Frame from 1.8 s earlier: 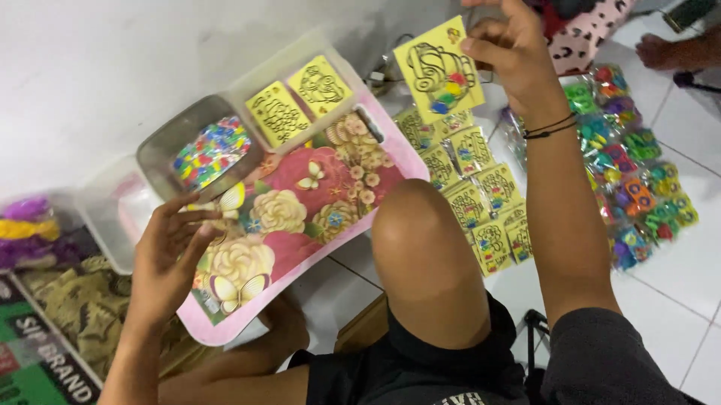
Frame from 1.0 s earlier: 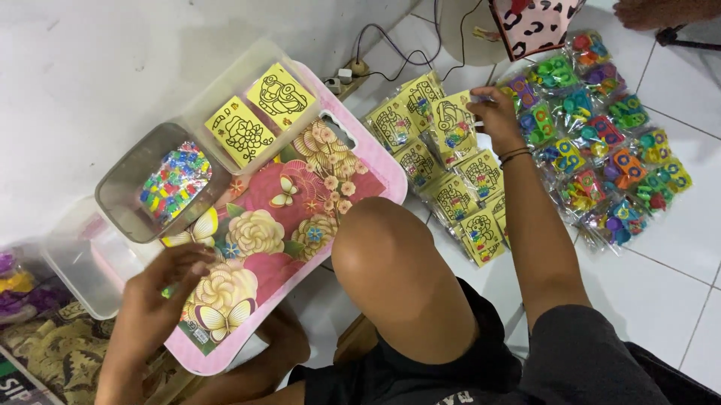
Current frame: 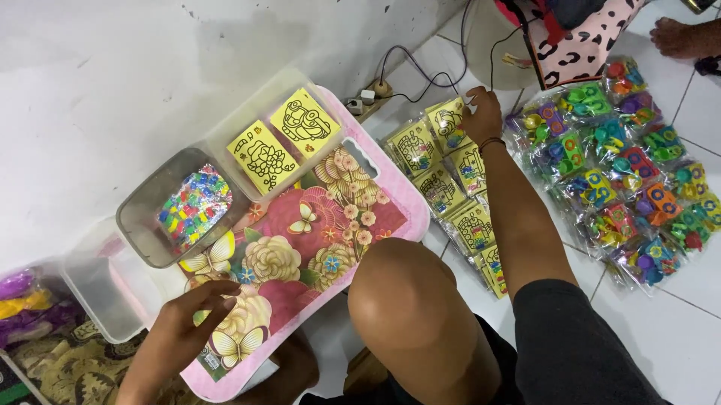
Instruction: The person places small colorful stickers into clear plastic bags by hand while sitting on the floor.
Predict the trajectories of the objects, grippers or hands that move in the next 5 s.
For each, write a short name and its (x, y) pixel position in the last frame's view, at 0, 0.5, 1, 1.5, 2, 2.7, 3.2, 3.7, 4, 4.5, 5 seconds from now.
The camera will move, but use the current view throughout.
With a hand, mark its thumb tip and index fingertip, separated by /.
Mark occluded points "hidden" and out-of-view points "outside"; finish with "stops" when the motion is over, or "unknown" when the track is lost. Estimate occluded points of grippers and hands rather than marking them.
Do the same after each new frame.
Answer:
small clear plastic bag: hidden hidden hidden (165, 248) (165, 248) (125, 272) (115, 250) (148, 229) (165, 198) (196, 190) (210, 210)
left hand: (229, 306)/(237, 288) (239, 316)/(244, 298) (215, 331)/(215, 304) (224, 391)/(221, 400) outside (241, 342)/(241, 324) (161, 270)/(167, 252) (50, 236)/(145, 225) (153, 211)/(157, 200) (180, 214)/(189, 210) (202, 231)/(207, 216)
right hand: (468, 110)/(467, 97) (445, 94)/(438, 91) (247, 147)/(242, 138) (138, 262)/(141, 256) (179, 274)/(182, 258) (114, 277)/(119, 269) (95, 252)/(100, 237) (186, 235)/(168, 226) (196, 230)/(200, 225) (179, 193)/(145, 137) (198, 209)/(189, 193)

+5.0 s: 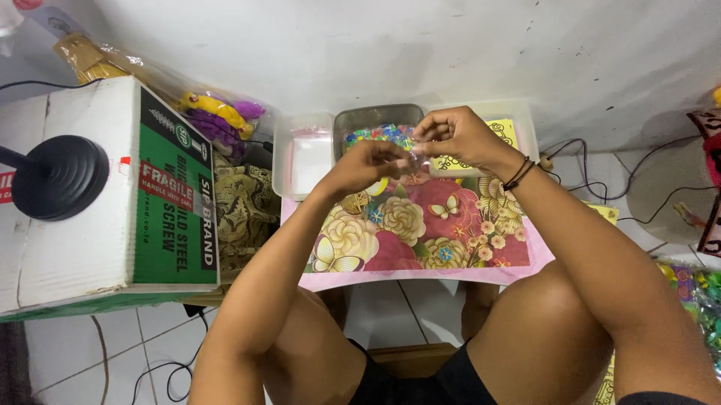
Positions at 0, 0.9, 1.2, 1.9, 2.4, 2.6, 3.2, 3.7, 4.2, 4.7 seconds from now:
small clear plastic bag: (412, 155) (403, 146) (401, 148) (401, 149) (406, 162) (408, 160) (403, 167) (396, 162) (394, 158) (397, 146)
yellow card with flower drawing: (449, 159) (449, 159) (449, 159) (449, 159) (449, 159) (449, 159) (449, 159) (452, 143) (467, 110) (476, 106)
left hand: (403, 166)/(409, 158) (396, 168)/(390, 161) (395, 169)/(388, 165) (393, 173)/(391, 159) (396, 189)/(397, 155) (394, 176)/(397, 157) (386, 180)/(392, 160) (382, 178)/(385, 160) (382, 177)/(380, 157) (384, 176)/(379, 162)
right hand: (416, 149)/(416, 134) (419, 151)/(417, 110) (420, 153)/(420, 146) (420, 151)/(410, 153) (439, 148)/(429, 154) (439, 146)/(430, 157) (464, 160)/(460, 155) (466, 160)/(465, 152) (489, 120)/(481, 115) (509, 103)/(508, 71)

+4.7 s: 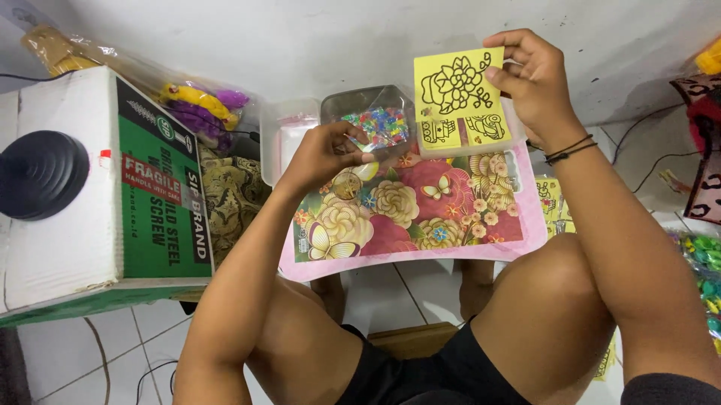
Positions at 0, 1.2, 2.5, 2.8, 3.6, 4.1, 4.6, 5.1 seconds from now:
small clear plastic bag: (381, 129) (385, 126) (389, 130) (384, 134) (377, 150) (381, 155) (386, 148) (386, 146)
yellow card with flower drawing: (457, 83) (443, 104) (387, 134) (379, 137) (368, 156) (370, 161) (377, 152) (378, 152)
left hand: (369, 161)/(363, 146) (368, 166)/(365, 154) (372, 156)/(367, 146) (369, 157)/(363, 148) (370, 157)/(366, 145) (374, 166)/(368, 153) (371, 168)/(367, 159) (372, 173)/(370, 162)
right hand: (491, 78)/(488, 45) (472, 91)/(465, 59) (435, 89)/(419, 100) (430, 96)/(415, 101) (422, 115)/(409, 113) (411, 146)/(410, 110) (413, 136)/(414, 104) (412, 138)/(410, 102)

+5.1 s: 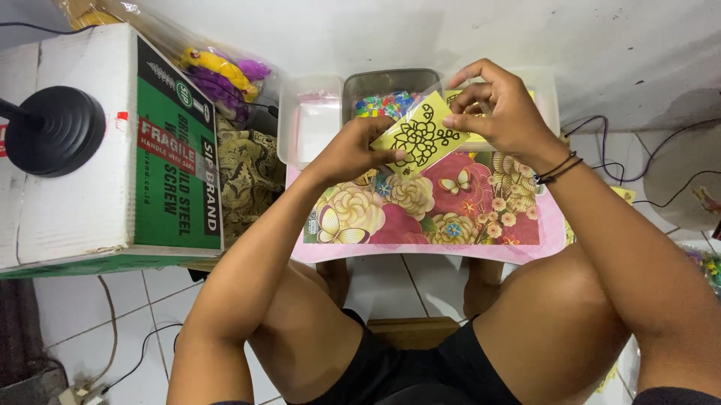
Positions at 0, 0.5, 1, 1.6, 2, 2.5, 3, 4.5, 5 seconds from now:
small clear plastic bag: (419, 133) (417, 138) (403, 140) (405, 143) (402, 142) (387, 100) (355, 95) (381, 121) (397, 133)
yellow card with flower drawing: (419, 136) (415, 143) (397, 142) (396, 147) (395, 147) (377, 112) (349, 108) (369, 135) (384, 148)
left hand: (402, 159)/(400, 148) (399, 159)/(401, 142) (379, 155)/(382, 126) (376, 155)/(383, 137) (375, 157)/(383, 136) (359, 131)/(358, 105) (339, 126)/(333, 106) (353, 150)/(355, 133) (369, 162)/(378, 141)
right hand: (448, 127)/(452, 88) (447, 122)/(451, 91) (511, 96)/(505, 87) (503, 133)/(502, 130) (508, 131)/(505, 121) (490, 104)/(487, 91) (395, 139)/(404, 141) (451, 77)/(450, 76) (440, 119)/(436, 112)

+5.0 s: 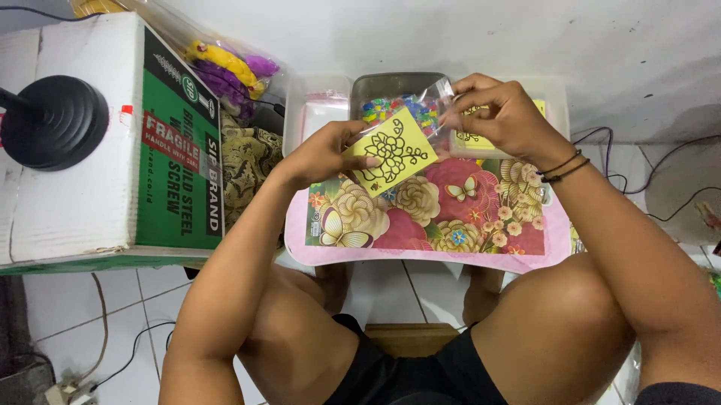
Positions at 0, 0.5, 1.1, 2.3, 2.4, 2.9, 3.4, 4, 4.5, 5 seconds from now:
small clear plastic bag: (403, 137) (406, 139) (404, 138) (367, 80) (366, 82) (372, 88) (374, 90) (377, 98) (382, 102) (386, 110)
yellow card with flower drawing: (390, 152) (392, 151) (392, 149) (363, 99) (363, 98) (368, 104) (367, 107) (369, 113) (374, 114) (376, 123)
bunch of small colorful stickers: hidden hidden hidden hidden hidden hidden hidden (424, 129) (427, 119) (425, 108)
left hand: (375, 166)/(383, 144) (378, 161)/(386, 142) (379, 161)/(382, 151) (346, 101)/(350, 102) (353, 107)/(351, 102) (358, 113)/(354, 106) (357, 115)/(355, 111) (359, 120)/(356, 116) (361, 122)/(359, 117) (365, 129)/(360, 126)
right hand: (448, 125)/(444, 117) (434, 143)/(433, 132) (463, 104)/(448, 89) (406, 147)/(407, 131) (403, 146)/(407, 133) (410, 152)/(414, 154) (412, 154)/(415, 151) (413, 143)/(416, 131) (422, 126)/(418, 116) (424, 120)/(428, 111)

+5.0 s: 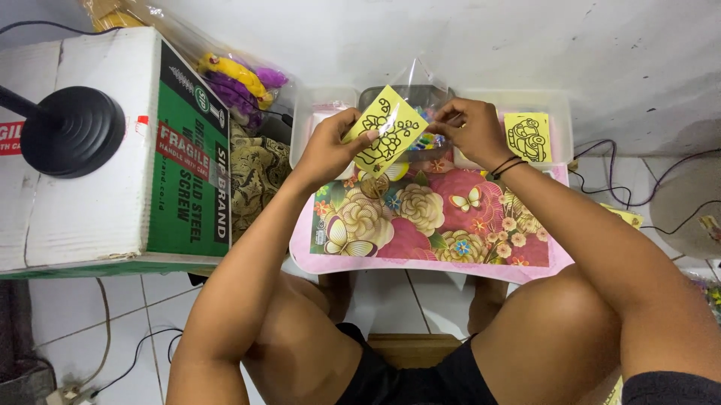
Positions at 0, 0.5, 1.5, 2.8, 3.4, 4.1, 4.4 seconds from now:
small clear plastic bag: (395, 118) (401, 127) (410, 150) (410, 155) (411, 158) (413, 162) (416, 167)
yellow card with flower drawing: (385, 130) (387, 139) (395, 163) (396, 165) (400, 164) (401, 168) (402, 174)
bunch of small colorful stickers: (433, 117) (454, 93) (454, 107) (441, 124) (412, 146) (406, 157) (406, 167)
left hand: (374, 136)/(369, 134) (377, 144)/(372, 141) (384, 158)/(385, 154) (384, 156)/(384, 160) (394, 156)/(393, 157) (398, 167)/(391, 166) (393, 174)/(392, 169)
right hand: (431, 129)/(436, 119) (459, 99)/(455, 84) (470, 103)/(473, 93) (453, 121)/(456, 107) (427, 147)/(437, 134) (417, 155)/(427, 145) (422, 158)/(421, 143)

